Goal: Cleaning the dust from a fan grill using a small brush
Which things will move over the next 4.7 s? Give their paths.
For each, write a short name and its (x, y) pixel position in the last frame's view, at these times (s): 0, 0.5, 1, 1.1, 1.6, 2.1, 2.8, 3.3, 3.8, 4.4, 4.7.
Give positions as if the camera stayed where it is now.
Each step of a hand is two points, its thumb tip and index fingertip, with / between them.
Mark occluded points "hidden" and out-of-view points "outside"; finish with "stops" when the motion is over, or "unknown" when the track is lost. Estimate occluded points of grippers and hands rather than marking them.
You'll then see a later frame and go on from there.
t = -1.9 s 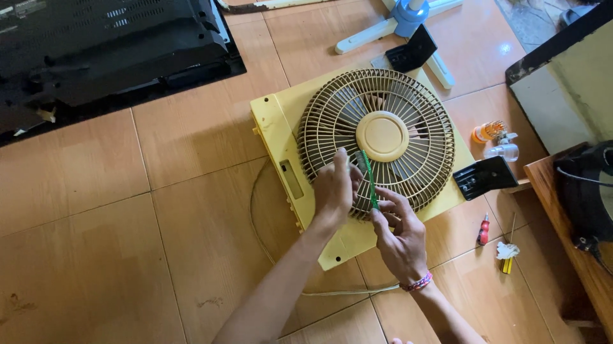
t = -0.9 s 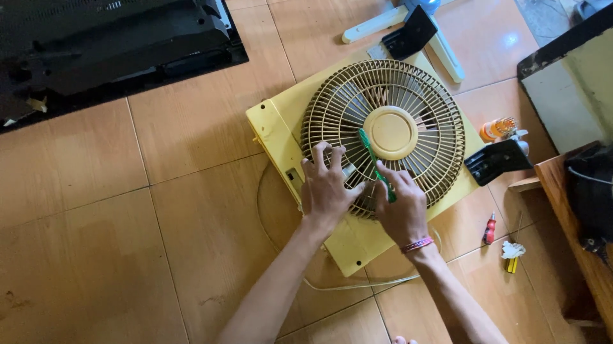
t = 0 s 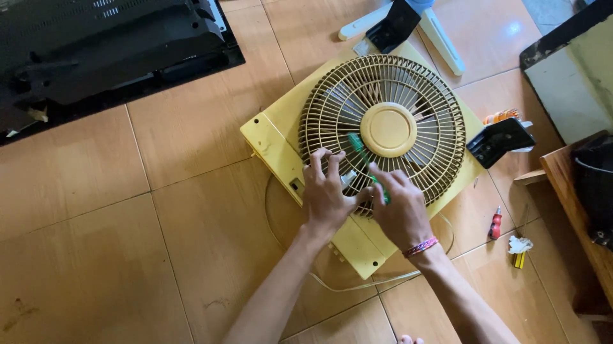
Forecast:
green toothbrush: (371, 167) (367, 169) (371, 170) (369, 171) (375, 164) (368, 178) (385, 184) (386, 183) (375, 164) (386, 171) (376, 158)
right hand: (375, 184)/(367, 165) (370, 187)/(365, 168) (375, 187)/(368, 167) (374, 188)/(367, 168) (384, 189)/(376, 168) (374, 197)/(370, 179) (392, 202)/(383, 182) (390, 201)/(384, 182) (383, 181)/(373, 163) (399, 187)/(386, 175) (384, 175)/(373, 162)

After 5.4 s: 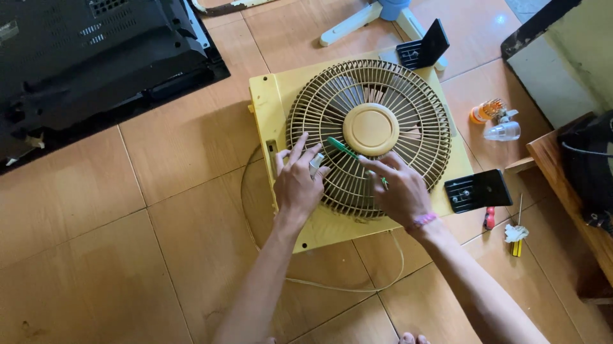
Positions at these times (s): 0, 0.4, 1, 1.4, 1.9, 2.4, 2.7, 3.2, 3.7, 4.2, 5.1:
green toothbrush: (357, 158) (400, 173) (357, 164) (393, 162) (390, 169) (390, 172) (381, 166) (377, 167) (370, 165) (354, 150) (357, 157)
small clear bottle: (315, 162) (308, 154) (311, 160) (314, 164) (328, 174) (327, 177) (331, 183) (315, 174) (318, 176) (325, 179) (333, 187)
left hand: (326, 169)/(319, 148) (312, 157)/(309, 145) (335, 168)/(313, 144) (336, 174)/(316, 155) (348, 182)/(328, 166) (345, 188)/(329, 171) (341, 197)/(335, 176) (336, 181)/(320, 151) (338, 185)/(322, 157) (342, 186)/(321, 162) (350, 194)/(326, 170)
right hand: (370, 172)/(359, 162) (418, 186)/(407, 178) (376, 174)/(364, 170) (407, 173)/(396, 167) (401, 178)/(394, 173) (404, 180)/(394, 174) (394, 177)/(384, 171) (390, 179)/(380, 172) (381, 179)/(369, 170) (365, 162)/(353, 153) (370, 171)/(358, 161)

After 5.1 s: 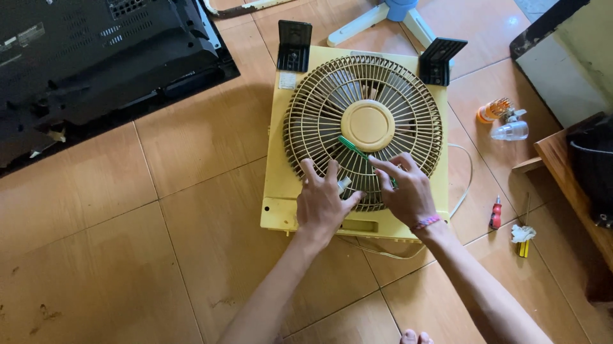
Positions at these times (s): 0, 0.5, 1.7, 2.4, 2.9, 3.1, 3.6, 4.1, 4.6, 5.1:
green toothbrush: (367, 157) (382, 168) (403, 172) (398, 171) (398, 173) (398, 167) (396, 175) (407, 160) (403, 163) (398, 175)
small clear bottle: (342, 185) (345, 187) (329, 173) (327, 171) (326, 169) (325, 168) (325, 169) (326, 168) (326, 167) (322, 162)
left hand: (359, 192)/(336, 168) (359, 194)/(341, 168) (345, 182)/(330, 150) (344, 183)/(330, 149) (343, 182)/(329, 146) (343, 181)/(329, 146) (343, 182)/(329, 146) (344, 181)/(329, 146) stops
right hand: (379, 171)/(367, 160) (394, 181)/(383, 170) (420, 181)/(409, 178) (421, 176)/(403, 173) (409, 181)/(400, 172) (417, 171)/(404, 167) (407, 183)/(398, 174) (427, 167)/(413, 159) (418, 171)/(406, 164) (408, 181)/(401, 174)

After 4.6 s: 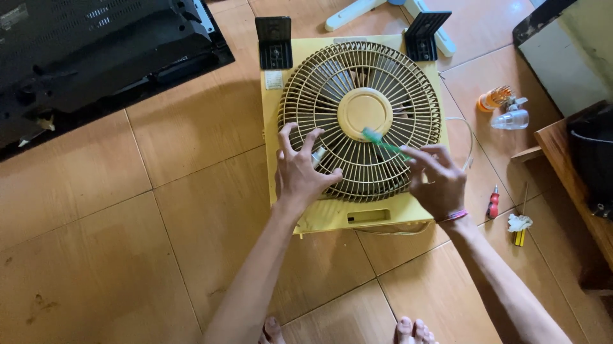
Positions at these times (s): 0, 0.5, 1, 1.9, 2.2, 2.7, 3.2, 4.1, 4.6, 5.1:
green toothbrush: (397, 149) (391, 161) (384, 153) (393, 154) (393, 160) (398, 150) (397, 155) (401, 152) (417, 143) (401, 151)
small clear bottle: (318, 155) (313, 149) (310, 137) (310, 136) (310, 135) (309, 136) stops
left hand: (336, 169)/(320, 132) (331, 167)/(322, 128) (323, 160)/(320, 119) stops
right hand: (413, 157)/(400, 149) (402, 167)/(394, 160) (404, 156)/(391, 152) (412, 158)/(399, 153) (405, 165)/(397, 158) (412, 154)/(405, 147) (409, 155)/(405, 152) (416, 150)/(415, 150) (431, 147)/(427, 142) (419, 148)/(417, 147)

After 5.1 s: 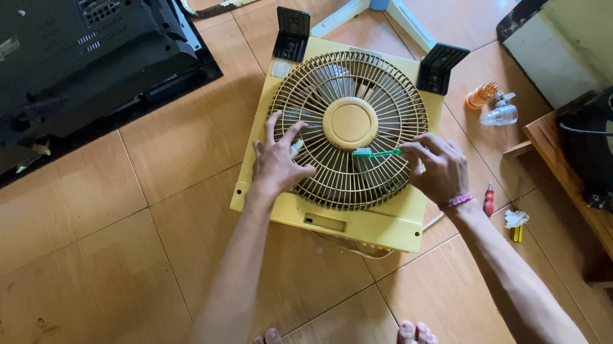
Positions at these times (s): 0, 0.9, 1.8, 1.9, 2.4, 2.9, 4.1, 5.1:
yellow box fan: (343, 141) (347, 148) (355, 144) (354, 143) (349, 138) (355, 136) (360, 135) (364, 131)
green toothbrush: (388, 153) (392, 157) (395, 167) (395, 164) (401, 163) (400, 170) (398, 149) (385, 156)
small clear bottle: (296, 148) (339, 185) (344, 175) (345, 176) (356, 176) (362, 182) (349, 184) (345, 184)
left hand: (308, 167)/(305, 127) (352, 195)/(332, 157) (332, 195)/(346, 157) (337, 198)/(348, 158) (354, 188)/(352, 156) (367, 181)/(357, 155) (353, 193)/(346, 159) (353, 194)/(340, 155)
right hand: (405, 149)/(403, 148) (410, 153)/(405, 154) (408, 168)/(405, 165) (408, 165)/(406, 161) (415, 166)/(410, 165) (412, 174)/(409, 169) (410, 161)/(409, 155) (395, 165)/(395, 170)

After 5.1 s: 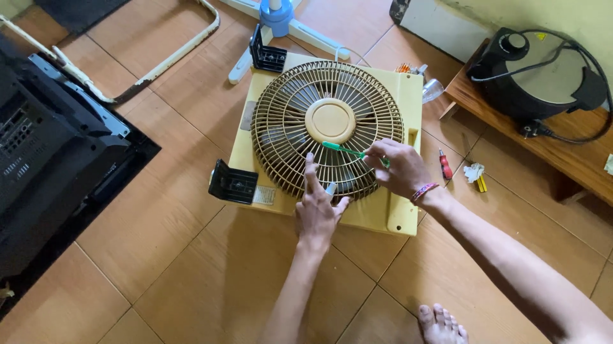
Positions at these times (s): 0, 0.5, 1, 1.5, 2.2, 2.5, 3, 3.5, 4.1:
green toothbrush: (355, 153) (349, 160) (353, 169) (382, 135) (373, 158) (387, 143) (385, 157) (381, 156) (374, 159)
small clear bottle: (330, 190) (330, 193) (331, 192) (331, 193) (330, 194) (328, 195) (315, 196) stops
left hand: (340, 198)/(316, 167) (345, 200)/(318, 168) (343, 199)/(322, 168) (344, 199)/(326, 171) (342, 199)/(326, 172) (341, 200)/(325, 174) (328, 204)/(315, 174) (326, 209)/(312, 177) (320, 214)/(311, 177)
right hand: (367, 157)/(369, 160) (361, 164)/(362, 169) (365, 172)/(366, 174) (393, 139)/(392, 138) (383, 160)/(384, 161) (398, 145)/(398, 143) (392, 158)/(394, 159) (391, 156)/(392, 160) (384, 159)/(385, 162)

